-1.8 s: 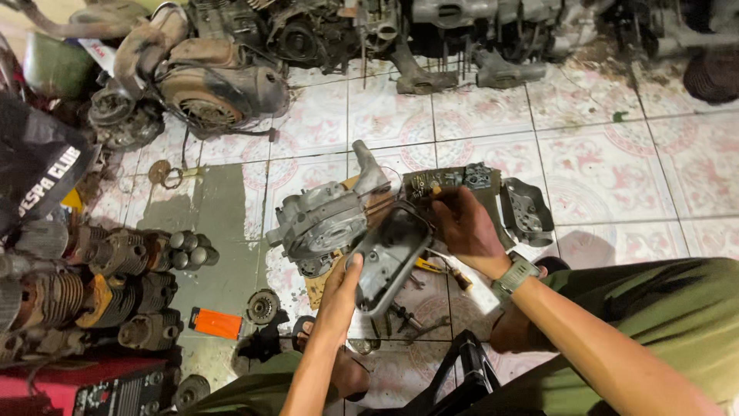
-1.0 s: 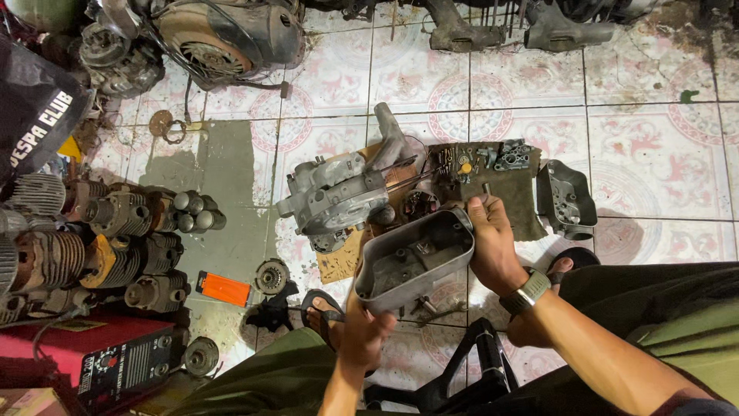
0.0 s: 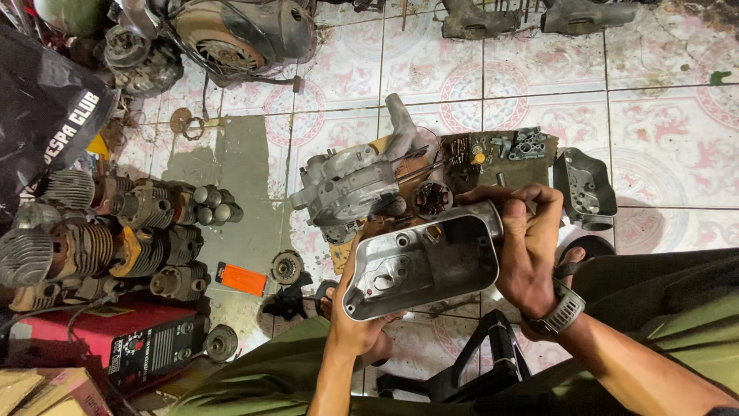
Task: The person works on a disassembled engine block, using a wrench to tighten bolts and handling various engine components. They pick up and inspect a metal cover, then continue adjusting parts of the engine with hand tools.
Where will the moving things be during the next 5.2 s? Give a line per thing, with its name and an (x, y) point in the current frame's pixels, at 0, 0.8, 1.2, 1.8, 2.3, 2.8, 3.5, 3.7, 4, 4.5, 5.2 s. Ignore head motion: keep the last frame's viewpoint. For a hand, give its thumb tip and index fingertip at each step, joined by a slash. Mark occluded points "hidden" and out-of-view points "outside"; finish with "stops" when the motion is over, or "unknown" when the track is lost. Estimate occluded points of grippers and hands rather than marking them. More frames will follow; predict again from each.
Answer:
gray metal carburetor box cover: (421, 263) (394, 291) (397, 291) (402, 293) (407, 285) (406, 292) (406, 295) (414, 289) (417, 282) (412, 280) (395, 279)
left hand: (401, 312)/(358, 234) (359, 269)/(363, 254) (364, 274)/(367, 256) (360, 274)/(365, 258) (361, 275)/(377, 258) (363, 276)/(374, 254) (374, 289)/(368, 245) (360, 298)/(363, 244) (312, 277)/(358, 244) (321, 300)/(341, 247) (364, 355)/(313, 256)
right hand: (518, 203)/(521, 203) (455, 254)/(456, 246) (465, 242)/(462, 235) (477, 245)/(477, 237) (480, 230)/(475, 220) (476, 251)/(476, 245) (468, 256)/(470, 252) (492, 240)/(497, 233) (527, 225)/(528, 221) (525, 227)/(526, 217) (486, 207)/(480, 209)

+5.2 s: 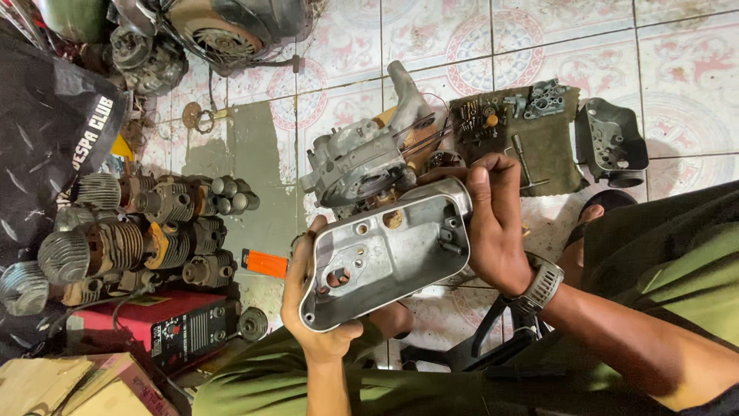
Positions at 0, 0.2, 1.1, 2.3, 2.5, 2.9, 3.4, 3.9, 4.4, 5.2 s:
gray metal carburetor box cover: (387, 257) (387, 259) (369, 285) (365, 278) (367, 274) (332, 258) (305, 253) (306, 251) (328, 250) (337, 247)
small threaded metal adjuster screw: hidden hidden hidden hidden hidden hidden (410, 221) (410, 224) (396, 246) (375, 271)
left hand: (356, 334)/(304, 238) (356, 340)/(287, 241) (395, 359)/(316, 311) (328, 374)/(305, 258) (351, 344)/(313, 281) (307, 312)/(315, 228) (274, 304)/(284, 229) (269, 302)/(286, 229) (275, 277)/(323, 227) (283, 266)/(334, 224)
right hand: (481, 172)/(477, 175) (478, 175)/(476, 177) (463, 189)/(458, 185) (454, 192)/(448, 191) (455, 193)/(449, 191) (436, 200)/(428, 190) (420, 220)/(401, 205) (422, 224)/(402, 211) (413, 248)/(397, 236) (397, 287)/(385, 270)

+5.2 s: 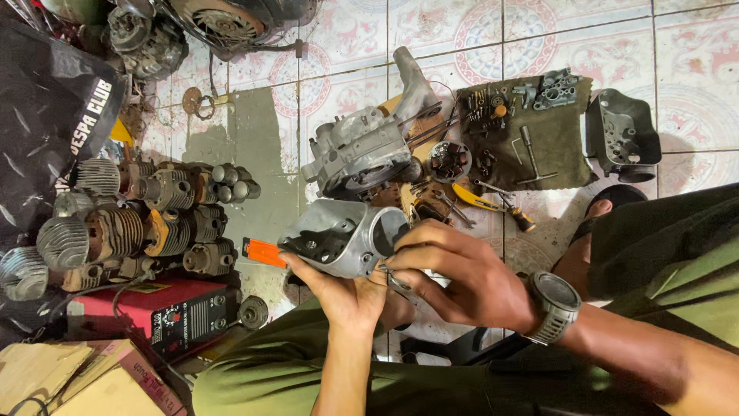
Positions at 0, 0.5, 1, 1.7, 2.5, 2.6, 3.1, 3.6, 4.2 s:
gray metal carburetor box cover: (341, 238) (341, 236) (336, 235) (330, 237) (304, 238) (295, 242) (272, 246) (235, 243) (227, 256)
small threaded metal adjuster screw: (382, 265) (381, 263) (382, 260) (385, 260) (380, 243) (375, 245) (369, 244) (334, 233) (329, 239)
left hand: (285, 257)/(338, 215) (288, 258)/(334, 213) (286, 249)/(332, 219) (286, 259)/(321, 227) (273, 262)/(299, 225) (265, 262)/(286, 230) (266, 258)/(281, 231) (237, 268)/(258, 229) (220, 282)/(245, 231)
right hand: (404, 282)/(392, 264) (400, 278)/(388, 264) (392, 267)/(389, 266) (398, 257)/(398, 252) (456, 187)/(466, 183) (469, 199)/(474, 195) (512, 206)/(518, 209) (497, 193)/(496, 185) (499, 191)/(501, 184)

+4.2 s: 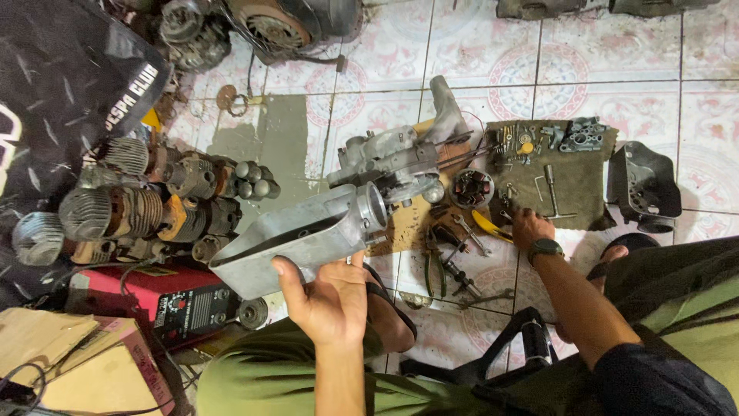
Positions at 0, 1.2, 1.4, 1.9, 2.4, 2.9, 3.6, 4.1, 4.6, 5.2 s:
gray metal carburetor box cover: (298, 239) (281, 240) (278, 239) (367, 248) (491, 222) (580, 183) (575, 187) stops
small threaded metal adjuster screw: (379, 240) (359, 232) hidden hidden hidden hidden hidden hidden hidden hidden
left hand: (275, 265)/(299, 221) (262, 255)/(275, 226) (273, 251)/(275, 229) (370, 261)/(367, 251) (469, 254)/(455, 231) (533, 248)/(516, 225) (382, 237)/(357, 243) (360, 221)/(354, 213) (363, 220)/(362, 221) (364, 222)/(361, 224)
right hand: (518, 224)/(520, 218) (449, 213)/(457, 219) (411, 226)/(415, 225) (390, 265)/(383, 223) (507, 256)/(518, 227) (566, 216)/(608, 217) (495, 191)/(521, 188) (379, 227)/(389, 210) stops

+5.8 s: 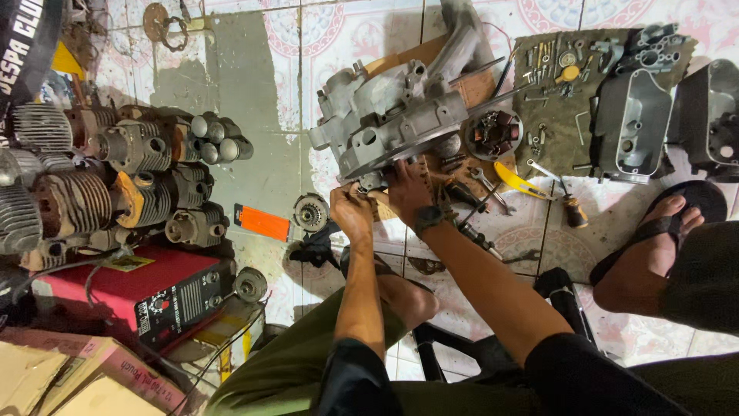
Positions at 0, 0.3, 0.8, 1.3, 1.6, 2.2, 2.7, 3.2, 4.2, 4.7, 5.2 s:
small round metal gear selector housing: (372, 180) (372, 180) (372, 180) (372, 180) (372, 180) (374, 182) (376, 183) (378, 188) (457, 270) (476, 268) (454, 258)
left hand: (355, 182)/(352, 190) (355, 181)/(351, 190) (355, 179)/(349, 190) (357, 176)/(350, 189) (354, 176)/(347, 189) (352, 184)/(352, 190) (359, 188)/(352, 186) (363, 196)/(355, 193) (492, 320)/(414, 243) (500, 287)/(447, 237) (492, 279)/(440, 241)
right hand: (375, 193)/(388, 173) (379, 189)/(389, 175) (370, 191)/(387, 175) (367, 192)/(388, 176) (362, 196)/(386, 174) (367, 192)/(390, 173) (391, 177)/(397, 171) (395, 182)/(402, 195) (523, 263)/(503, 252) (555, 263)/(535, 247) (540, 174)/(546, 168)

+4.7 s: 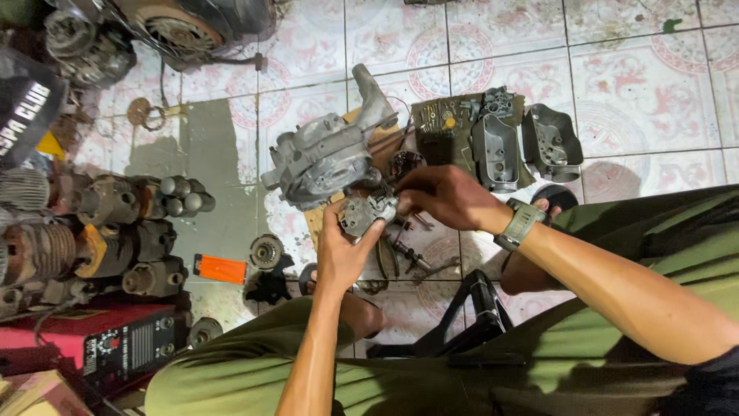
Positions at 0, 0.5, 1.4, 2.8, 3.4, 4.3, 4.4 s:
small round metal gear selector housing: (365, 215) (355, 218) (353, 215) (337, 230) (348, 233) (378, 235) (377, 234)
left hand: (379, 223)/(347, 202) (376, 221)/(347, 211) (374, 216)/(339, 198) (355, 227)/(323, 209) (368, 233)/(337, 212) (390, 236)/(368, 218) (391, 237)/(369, 218)
right hand: (403, 194)/(395, 191) (440, 189)/(445, 185) (441, 187)/(449, 179) (411, 206)/(397, 197) (417, 217)/(405, 213) stops

